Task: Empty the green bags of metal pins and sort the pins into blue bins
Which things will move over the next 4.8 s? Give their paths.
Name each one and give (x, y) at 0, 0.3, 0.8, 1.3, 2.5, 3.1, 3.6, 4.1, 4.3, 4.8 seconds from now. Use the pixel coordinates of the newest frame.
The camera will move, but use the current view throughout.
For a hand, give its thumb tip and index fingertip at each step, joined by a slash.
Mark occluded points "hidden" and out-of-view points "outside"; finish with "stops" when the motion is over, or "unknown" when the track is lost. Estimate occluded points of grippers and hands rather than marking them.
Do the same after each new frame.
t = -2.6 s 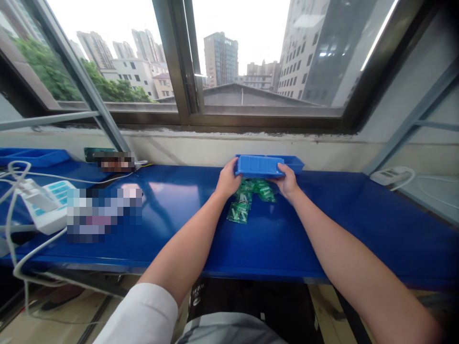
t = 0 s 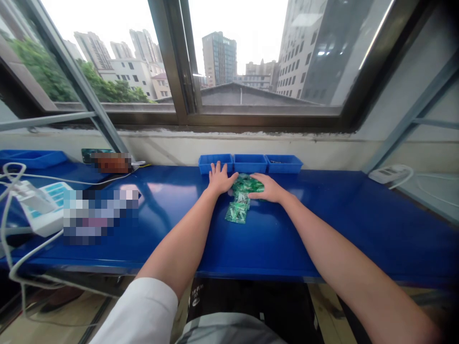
pile of small green bags: (244, 193) (244, 193) (243, 195) (244, 198) (247, 201) (251, 201) stops
left hand: (237, 173)/(226, 165) (235, 173)/(224, 163) (249, 181)/(247, 175) (255, 191)/(253, 183) (255, 197)/(248, 185) (257, 195)/(250, 185) (248, 187)/(239, 180) (237, 177)/(235, 170) (238, 173)/(238, 166) (244, 165)/(245, 164)
right hand: (249, 197)/(250, 177) (248, 198)/(248, 181) (247, 194)/(246, 186) (252, 195)/(250, 186) (262, 198)/(257, 186) (261, 191)/(263, 186) (251, 193)/(256, 180) (259, 183)/(264, 179) stops

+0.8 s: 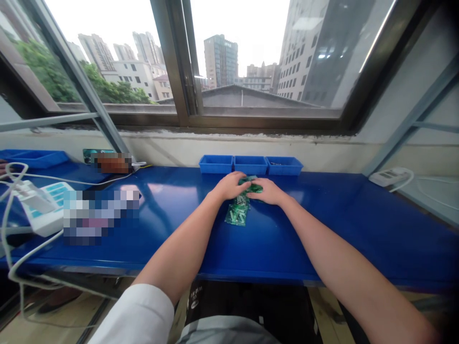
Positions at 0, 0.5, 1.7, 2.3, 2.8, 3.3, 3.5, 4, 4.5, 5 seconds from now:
blue plastic bin: (250, 165) (250, 165) (250, 165) (250, 165) (250, 165) (250, 165) (250, 165) (251, 165) (253, 164) (258, 171)
pile of small green bags: (243, 197) (245, 200) (248, 203) (251, 203) stops
left hand: (249, 183)/(248, 177) (255, 193)/(253, 185) (255, 199)/(248, 186) (257, 197)/(250, 187) (248, 189)/(239, 182) (237, 179)/(235, 172) (238, 174)/(239, 168) (244, 166)/(246, 166) (241, 166)/(245, 165) (244, 174)/(247, 174)
right hand: (247, 196)/(246, 187) (252, 197)/(250, 188) (262, 200)/(257, 188) (261, 193)/(263, 188) (251, 195)/(256, 181) (260, 185)/(264, 181) (264, 187)/(267, 183) (262, 187)/(265, 183) (273, 165)/(272, 177) (274, 164)/(273, 175)

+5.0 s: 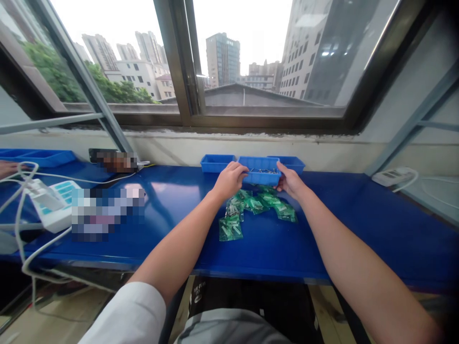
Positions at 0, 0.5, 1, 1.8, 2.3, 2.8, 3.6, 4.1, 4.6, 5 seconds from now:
blue plastic bin: (259, 170) (258, 170) (253, 177) (256, 173) (256, 170) (252, 168) (261, 164) (265, 166) (257, 167) (253, 170)
left hand: (245, 174)/(248, 174) (248, 182)/(244, 160) (237, 173)/(237, 162) (241, 180)/(239, 166) (239, 178)/(237, 164) (235, 174)/(229, 160) (237, 161)/(238, 157) (261, 191)/(258, 188) (260, 189)/(253, 178) (257, 187)/(250, 175)
right hand: (275, 163)/(274, 174) (271, 176)/(272, 171) (268, 185)/(266, 168) (268, 183)/(266, 171) (267, 181)/(267, 169) (265, 179)/(267, 161) (277, 169)/(275, 175) (282, 169)/(284, 172) (273, 168)/(277, 171) (267, 170)/(270, 169)

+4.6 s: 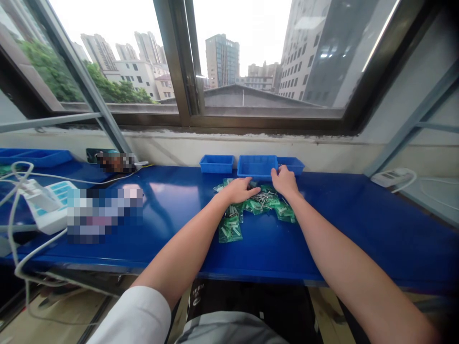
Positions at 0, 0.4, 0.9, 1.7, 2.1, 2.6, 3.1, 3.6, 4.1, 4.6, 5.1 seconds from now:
left hand: (260, 190)/(253, 178) (257, 187)/(250, 175) (254, 179)/(246, 168) (239, 172)/(238, 160) (238, 167)/(237, 162) (240, 171)/(234, 157) (224, 226)/(227, 188) (243, 186)/(237, 176) (260, 198)/(260, 193) (261, 197)/(257, 185) (260, 193)/(256, 184)
right hand: (274, 169)/(277, 172) (267, 171)/(270, 169) (259, 182)/(265, 166) (261, 176)/(262, 175) (262, 183)/(266, 181) (268, 174)/(268, 174) (276, 221)/(273, 188) (260, 191)/(263, 188) (257, 185)/(257, 177) (281, 176)/(288, 162) (280, 180)/(288, 164)

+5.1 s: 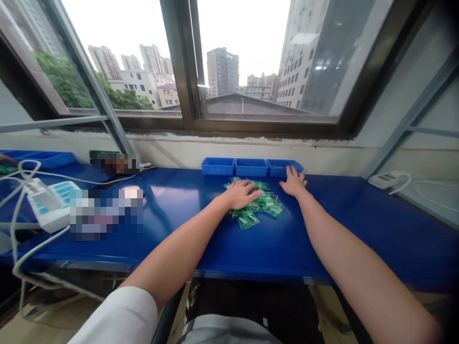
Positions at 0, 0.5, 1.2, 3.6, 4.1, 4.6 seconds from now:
blue plastic bin: (285, 168) (286, 168) (289, 173) (259, 172) stops
right hand: (280, 182)/(287, 166) (278, 181)/(287, 166) (281, 178)/(290, 176) (271, 166)/(267, 167) (271, 168)/(272, 166) (274, 171)/(275, 166)

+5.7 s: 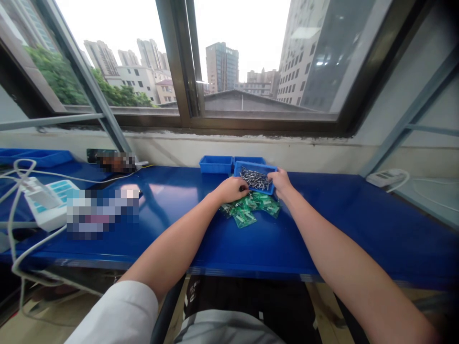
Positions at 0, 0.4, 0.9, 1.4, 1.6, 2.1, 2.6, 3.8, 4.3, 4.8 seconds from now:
blue plastic bin: (255, 178) (256, 176) (255, 176) (254, 174) (254, 173) (254, 169) (253, 169) (249, 172) stops
heap of metal pins: (255, 180) (255, 179) (255, 180) (254, 179) (254, 181) (255, 186) (261, 189) (259, 192) stops
left hand: (248, 192)/(249, 192) (247, 191)/(249, 192) (247, 191)/(246, 191) (243, 189)/(244, 190) (241, 189)/(243, 191) (240, 190)/(242, 192) (256, 192)/(256, 180) (257, 199)/(257, 184) (261, 191)/(255, 183) (261, 194)/(253, 185)
right hand: (268, 177)/(270, 173) (269, 176)/(270, 173) (270, 175)/(270, 172) (268, 175)/(267, 170) (268, 175)/(267, 171) (269, 176)/(268, 172) (266, 176)/(266, 170) (266, 181)/(263, 168) stops

